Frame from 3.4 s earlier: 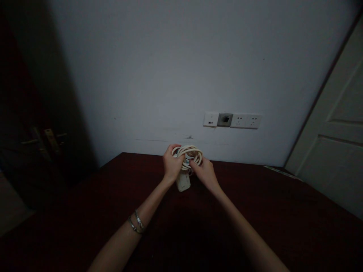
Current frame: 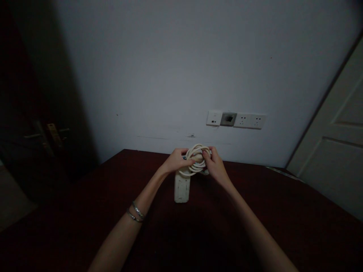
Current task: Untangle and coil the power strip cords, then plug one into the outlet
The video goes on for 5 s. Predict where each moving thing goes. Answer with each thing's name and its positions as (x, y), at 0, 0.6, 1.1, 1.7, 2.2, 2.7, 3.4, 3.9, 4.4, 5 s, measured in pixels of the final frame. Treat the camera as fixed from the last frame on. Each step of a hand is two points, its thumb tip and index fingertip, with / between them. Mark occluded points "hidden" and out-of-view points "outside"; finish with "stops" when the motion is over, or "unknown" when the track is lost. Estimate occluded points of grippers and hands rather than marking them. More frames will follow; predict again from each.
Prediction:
white power strip with coiled cord: (184, 180) (180, 180) (182, 178) (182, 180) (182, 179) (190, 179) (192, 157) (191, 155) (195, 158) (200, 160)
left hand: (196, 161)/(197, 157) (190, 164)/(190, 161) (192, 161)/(192, 157) (189, 166)/(193, 164) (194, 165)/(195, 161) (196, 164)/(198, 158) (194, 152)/(192, 147) (191, 157)/(192, 146) (195, 164)/(197, 150) (195, 157)/(197, 151)
right hand: (204, 152)/(203, 151) (199, 154)/(196, 151) (201, 152)/(199, 158) (200, 153)/(199, 157) (201, 152)/(199, 157) (202, 150)/(201, 157) (199, 150)/(200, 151) (193, 153)/(191, 149) (198, 154)/(194, 154) (204, 155)/(201, 153)

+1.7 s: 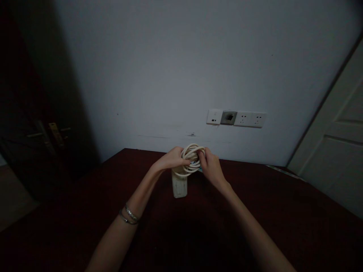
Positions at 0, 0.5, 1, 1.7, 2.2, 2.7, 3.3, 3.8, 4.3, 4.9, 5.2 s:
white power strip with coiled cord: (181, 178) (182, 177) (190, 177) (191, 156) (191, 154) (195, 157) (200, 158) (198, 157) (181, 182) (186, 201) (192, 200)
left hand: (189, 164)/(193, 162) (193, 163)/(194, 160) (196, 162)/(198, 156) (194, 150)/(192, 146) (191, 155)/(192, 145) (195, 162)/(197, 148) (195, 156)/(197, 150) (200, 155)/(196, 152) (194, 158)/(195, 156) (189, 152)/(188, 154) (187, 150)/(182, 153)
right hand: (200, 152)/(198, 156) (200, 151)/(198, 155) (202, 148)/(201, 156) (198, 149)/(200, 149) (193, 151)/(191, 147) (197, 153)/(194, 152) (204, 153)/(201, 151) (196, 157)/(195, 153) (203, 166)/(201, 162) (197, 164)/(190, 163) (195, 161)/(189, 162)

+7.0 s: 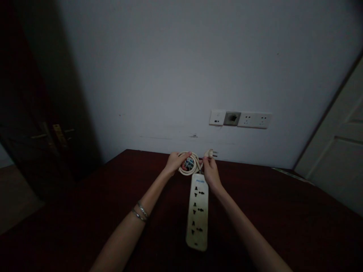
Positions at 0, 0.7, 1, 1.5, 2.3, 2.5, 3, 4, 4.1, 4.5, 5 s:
white power strip with coiled cord: (197, 205) (198, 206) (197, 204) (196, 207) (193, 217) (190, 218) (191, 211) (192, 209) stops
left hand: (191, 153)/(186, 162) (189, 152)/(185, 159) (187, 150)/(184, 158) (185, 144)/(180, 155) (193, 147)/(189, 159) (196, 150)/(191, 162) (190, 152)/(193, 158) (189, 167)/(191, 163) stops
right hand: (203, 156)/(203, 159) (200, 159)/(200, 160) (197, 159)/(192, 158) (194, 166)/(194, 166) (193, 171)/(189, 163) (192, 172)/(190, 167) (194, 169)/(192, 161) (195, 170)/(192, 161) (194, 170)/(192, 162) (195, 170)/(194, 164) (197, 170)/(196, 165)

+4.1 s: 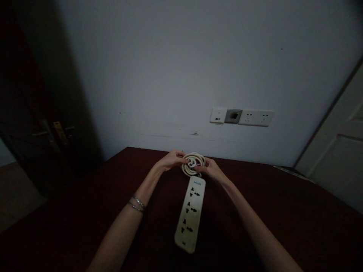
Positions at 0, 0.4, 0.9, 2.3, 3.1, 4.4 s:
white power strip with coiled cord: (191, 206) (191, 205) (192, 204) (195, 201) (194, 198) (194, 198)
left hand: (189, 163)/(191, 160) (190, 163)/(190, 160) (189, 165)/(190, 160) (192, 166)/(192, 163) (192, 166)/(194, 164) (194, 155)/(197, 160)
right hand: (194, 168)/(192, 160) (195, 168)/(194, 162) (197, 167)/(196, 163) (202, 168)/(199, 163) (203, 167)/(201, 163) (206, 158)/(201, 158)

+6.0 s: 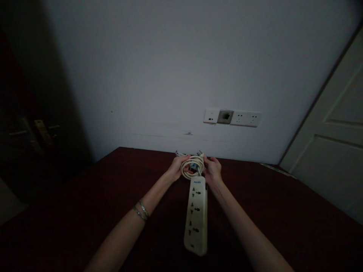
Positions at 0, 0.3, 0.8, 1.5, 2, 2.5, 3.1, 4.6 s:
white power strip with coiled cord: (196, 207) (199, 208) (195, 206) (188, 205) (185, 207) (187, 201) (191, 182) (183, 184)
left hand: (191, 156)/(194, 161) (197, 158)/(197, 166) (193, 156)/(189, 165) (186, 156)/(187, 152) (188, 156)/(188, 155) (187, 155)/(189, 157) (189, 179)/(192, 179) (182, 180)/(184, 181)
right hand: (203, 157)/(210, 158) (205, 159)/(213, 161) (198, 155)/(194, 158) (197, 160)/(199, 154) (195, 155)/(192, 157) (193, 161)/(194, 156) (210, 152)/(210, 151) (201, 156)/(203, 153)

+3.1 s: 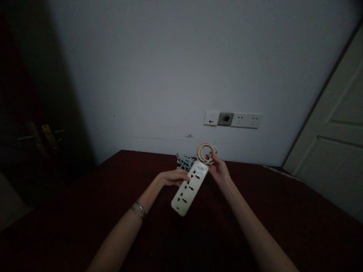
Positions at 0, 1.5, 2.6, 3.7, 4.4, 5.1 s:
white power strip with coiled cord: (192, 184) (184, 186) (222, 182) (255, 174) (254, 170) (254, 171)
left hand: (190, 182)/(193, 181) (184, 183)/(185, 184) (218, 201)/(214, 179) (253, 171)/(255, 172) (264, 178)/(265, 175) (273, 192)/(275, 186)
right hand: (211, 154)/(211, 153) (202, 159)/(204, 155) (237, 170)/(238, 169) (270, 178)/(273, 181) (286, 193)/(284, 188) (280, 195)/(284, 192)

